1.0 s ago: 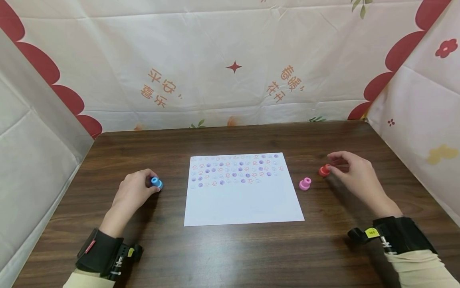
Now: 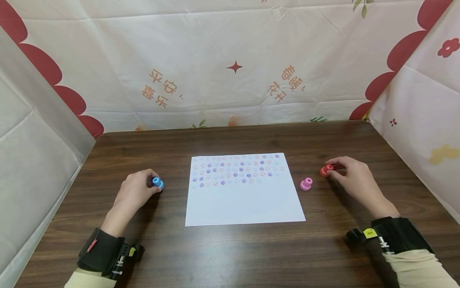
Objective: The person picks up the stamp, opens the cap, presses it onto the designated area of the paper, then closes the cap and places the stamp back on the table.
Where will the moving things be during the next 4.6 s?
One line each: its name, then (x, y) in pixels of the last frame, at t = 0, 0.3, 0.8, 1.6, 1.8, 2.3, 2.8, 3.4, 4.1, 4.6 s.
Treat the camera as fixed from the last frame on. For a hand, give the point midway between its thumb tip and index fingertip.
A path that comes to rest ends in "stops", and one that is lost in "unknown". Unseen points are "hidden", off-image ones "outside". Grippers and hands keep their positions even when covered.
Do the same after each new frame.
red stamp: (328, 169) (328, 168) (326, 164) (319, 159) (316, 156) (306, 153) (298, 152) (285, 153) (271, 158) (260, 164)
red stamp cap: (324, 174) (323, 173) (322, 169) (315, 163) (311, 160) (302, 158) (293, 156) (281, 157) (267, 162) (256, 167)
left hand: (166, 184) (166, 184) (167, 184) (168, 181) (169, 179) (178, 175) (190, 171) (208, 170) (223, 173) (234, 175)
right hand: (336, 168) (335, 168) (335, 165) (328, 159) (324, 157) (315, 155) (306, 154) (294, 155) (279, 160) (268, 164)

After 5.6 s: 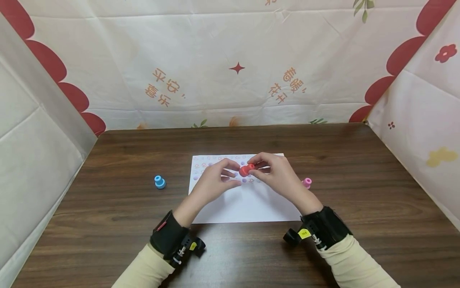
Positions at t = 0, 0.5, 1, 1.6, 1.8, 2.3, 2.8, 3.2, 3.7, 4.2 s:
red stamp: (248, 169) (243, 171) (244, 175) (253, 171) (262, 169) (270, 168) (275, 168) (273, 171) (269, 173) (268, 175)
red stamp cap: (243, 172) (238, 175) (237, 176) (230, 172) (222, 170) (217, 171) stops
left hand: (248, 176) (248, 176) (248, 178) (240, 175) (231, 172) (226, 173) stops
right hand: (257, 170) (251, 172) (250, 175) (261, 172) (270, 170) (279, 169) (284, 169) (281, 170) (277, 172) (275, 174)

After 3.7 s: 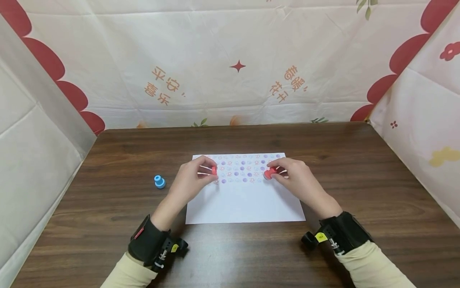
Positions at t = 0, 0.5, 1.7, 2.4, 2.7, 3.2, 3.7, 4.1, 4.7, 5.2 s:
left hand: (224, 172) (223, 172) (222, 172) (225, 171) (225, 171) (225, 171) (224, 171) (225, 172) (228, 173) (233, 174)

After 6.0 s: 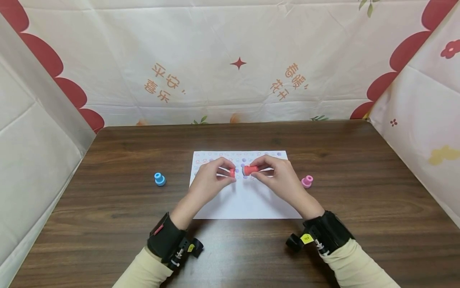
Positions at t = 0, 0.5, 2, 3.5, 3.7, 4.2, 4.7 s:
red stamp: (250, 170) (246, 171) (244, 171) (223, 154) (212, 148) (177, 139) (155, 144)
red stamp cap: (232, 173) (234, 173) (238, 172) (215, 157) (205, 152) (174, 145) (154, 149)
left hand: (242, 174) (245, 174) (248, 174) (227, 157) (216, 152) (183, 142) (163, 147)
right hand: (259, 171) (255, 173) (253, 172) (275, 163) (281, 162) (296, 161) (307, 163)

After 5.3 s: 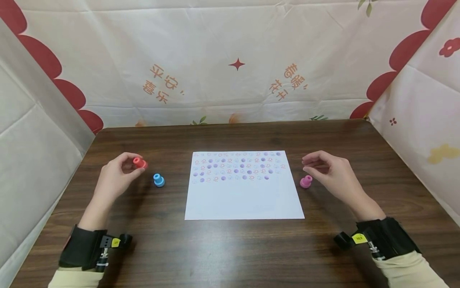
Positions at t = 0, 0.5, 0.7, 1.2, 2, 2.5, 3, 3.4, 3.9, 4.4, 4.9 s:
red stamp: (139, 162) (142, 175) (142, 179) stops
red stamp cap: (143, 166) (146, 180) (145, 183) stops
pink stamp: (307, 180) (307, 180) (307, 180) (307, 180) (307, 180) (307, 181) (306, 176) (299, 172) (287, 169) (274, 170) (260, 176)
pink stamp cap: (304, 185) (304, 185) (304, 185) (304, 185) (304, 185) (304, 185) (302, 180) (295, 175) (282, 172) (268, 172) (254, 178)
left hand: (149, 163) (151, 177) (152, 180) (152, 180) (150, 179) (149, 176) (152, 170) (164, 163) (196, 164) (223, 174) (233, 179)
right hand: (312, 166) (314, 169) (315, 170) (315, 171) (312, 177) (312, 181) (310, 177) (305, 175) (295, 171) (282, 171) (268, 177)

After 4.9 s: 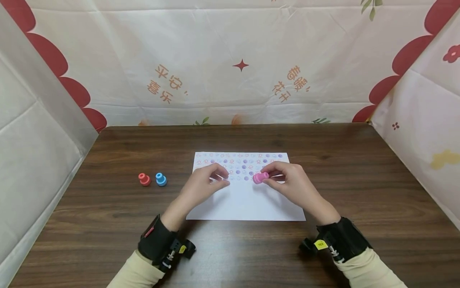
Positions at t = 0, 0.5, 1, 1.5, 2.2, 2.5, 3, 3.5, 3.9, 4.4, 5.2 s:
pink stamp: (262, 177) (255, 180) (252, 181) (250, 182) (247, 183) (247, 183) (249, 181) (267, 172) (280, 169) (287, 168) (287, 166)
pink stamp cap: (257, 179) (249, 182) (246, 184) (244, 184) (242, 184) (241, 184) (242, 181) (222, 171) (215, 168) (212, 169) (211, 170)
left hand: (236, 180) (241, 183) (245, 186) (248, 186) (251, 186) (249, 186) (250, 183) (232, 173) (224, 170) (220, 170) (219, 172)
right hand: (270, 178) (262, 182) (258, 183) (256, 184) (254, 184) (255, 184) (256, 182) (277, 173) (289, 171) (296, 168) (298, 165)

